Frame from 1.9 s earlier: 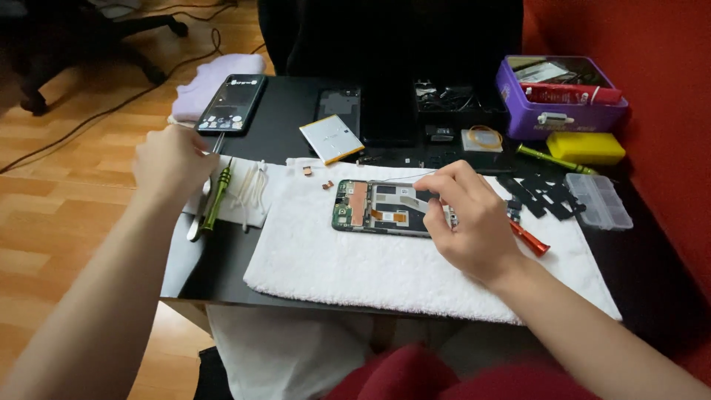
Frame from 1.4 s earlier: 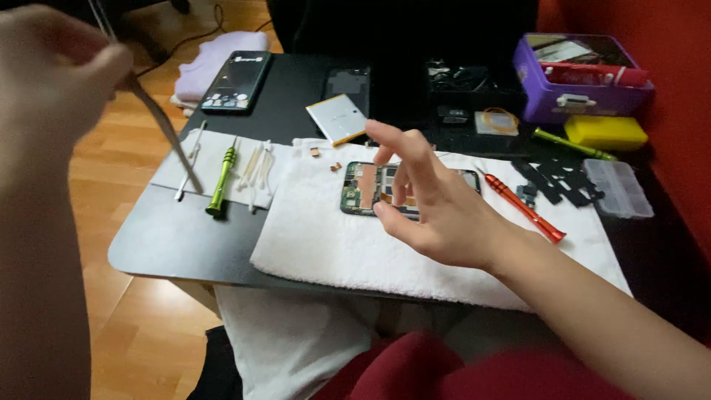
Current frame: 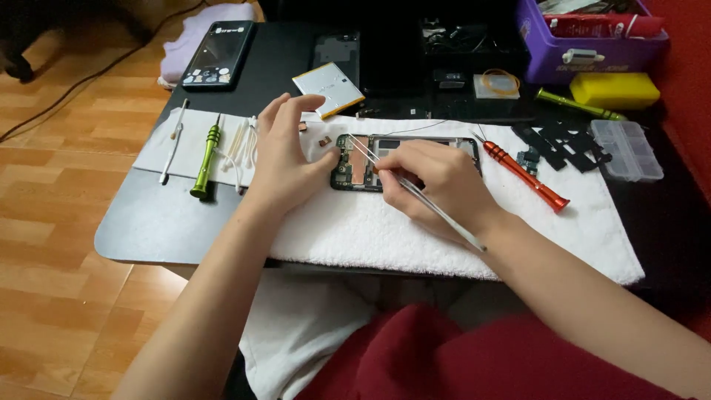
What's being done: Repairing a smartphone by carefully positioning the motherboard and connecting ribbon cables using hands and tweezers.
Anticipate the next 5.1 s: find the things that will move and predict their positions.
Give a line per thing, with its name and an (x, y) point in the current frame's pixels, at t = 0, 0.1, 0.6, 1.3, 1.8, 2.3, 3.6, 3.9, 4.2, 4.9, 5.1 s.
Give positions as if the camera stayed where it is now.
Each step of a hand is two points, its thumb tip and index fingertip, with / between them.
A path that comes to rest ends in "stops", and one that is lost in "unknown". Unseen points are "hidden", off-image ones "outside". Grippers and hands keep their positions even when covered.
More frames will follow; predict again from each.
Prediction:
left hand: (333, 155)/(322, 102) (340, 155)/(322, 102) (359, 162)/(327, 88) (359, 165)/(322, 77) (360, 167)/(324, 79) (357, 167)/(337, 113) (357, 166)/(342, 141) stops
right hand: (381, 167)/(378, 173) (378, 168)/(375, 175) (378, 175)/(369, 165) (383, 174)/(377, 156) (383, 174)/(373, 157) (384, 170)/(375, 158) (379, 175)/(374, 171) (383, 173)/(374, 161) (383, 174)/(373, 158) stops

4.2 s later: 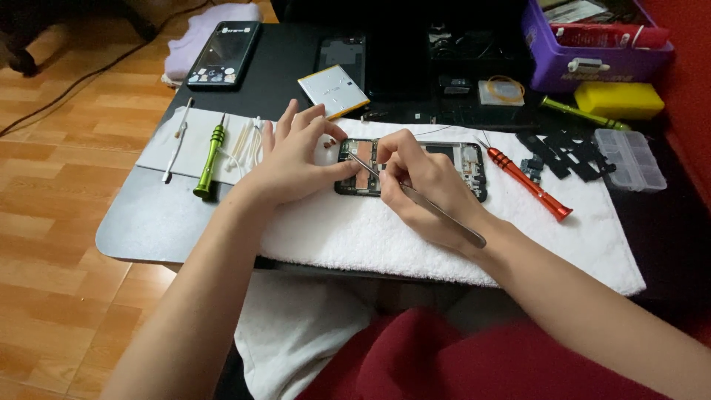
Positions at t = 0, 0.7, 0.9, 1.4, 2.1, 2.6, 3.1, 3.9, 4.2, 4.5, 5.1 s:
silver metal tweezers: (414, 196) (411, 196) (410, 194) (409, 193) (406, 194) (405, 193) (417, 186) (409, 174) (420, 150) (439, 140) (443, 137)
right hand: (386, 177)/(375, 162) (381, 179)/(371, 167) (384, 178)/(371, 165) (379, 175)/(365, 168) (376, 174)/(361, 163) (376, 172)/(360, 160) (391, 166)/(378, 155) (384, 159)/(380, 155) (391, 146)/(389, 145) (395, 138)/(393, 134) (399, 138)/(397, 154)

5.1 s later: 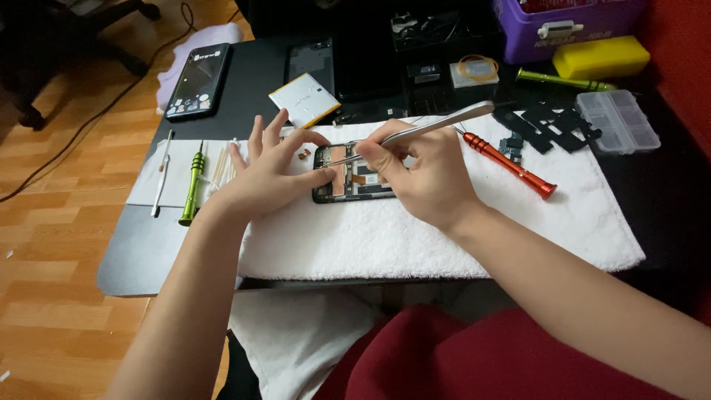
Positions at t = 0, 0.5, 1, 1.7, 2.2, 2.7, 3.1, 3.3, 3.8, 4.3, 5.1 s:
silver metal tweezers: (404, 134) (407, 134) (408, 131) (394, 114) (389, 120) (389, 121) (391, 121) (390, 122) (390, 123) (389, 123) (399, 114)
right hand: (360, 143)/(363, 159) (361, 145)/(361, 156) (362, 143)/(363, 153) (350, 122)/(352, 141) (347, 129)/(347, 143) (345, 131)/(347, 144) (345, 132)/(347, 144) (346, 133)/(348, 145) (344, 133)/(346, 145) (342, 133)/(344, 145) (356, 124)/(355, 141)

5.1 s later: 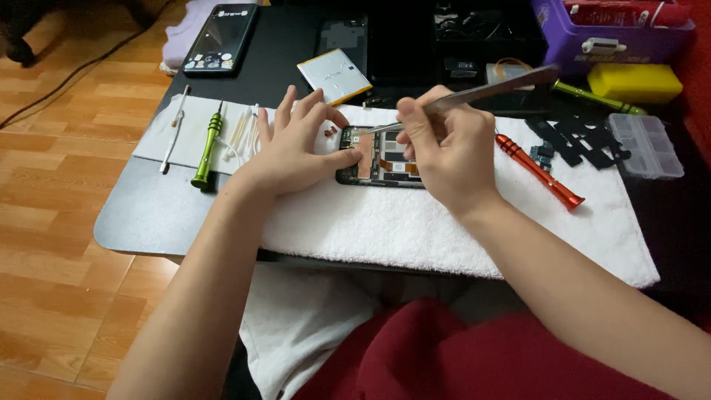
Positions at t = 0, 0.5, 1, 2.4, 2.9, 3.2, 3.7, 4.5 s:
silver metal tweezers: (450, 101) (458, 105) (439, 117) (443, 113) stops
left hand: (361, 157)/(345, 131) (346, 142)/(344, 130) (344, 139)/(346, 127) (344, 145)/(344, 128) (345, 145)/(344, 126) (345, 144)/(343, 128) stops
right hand: (403, 104)/(397, 123) (415, 108)/(408, 128) (389, 126)/(387, 147) (393, 123)/(389, 142) (404, 117)/(397, 142) (402, 117)/(395, 144) (400, 118)/(394, 144) (398, 122)/(399, 149)

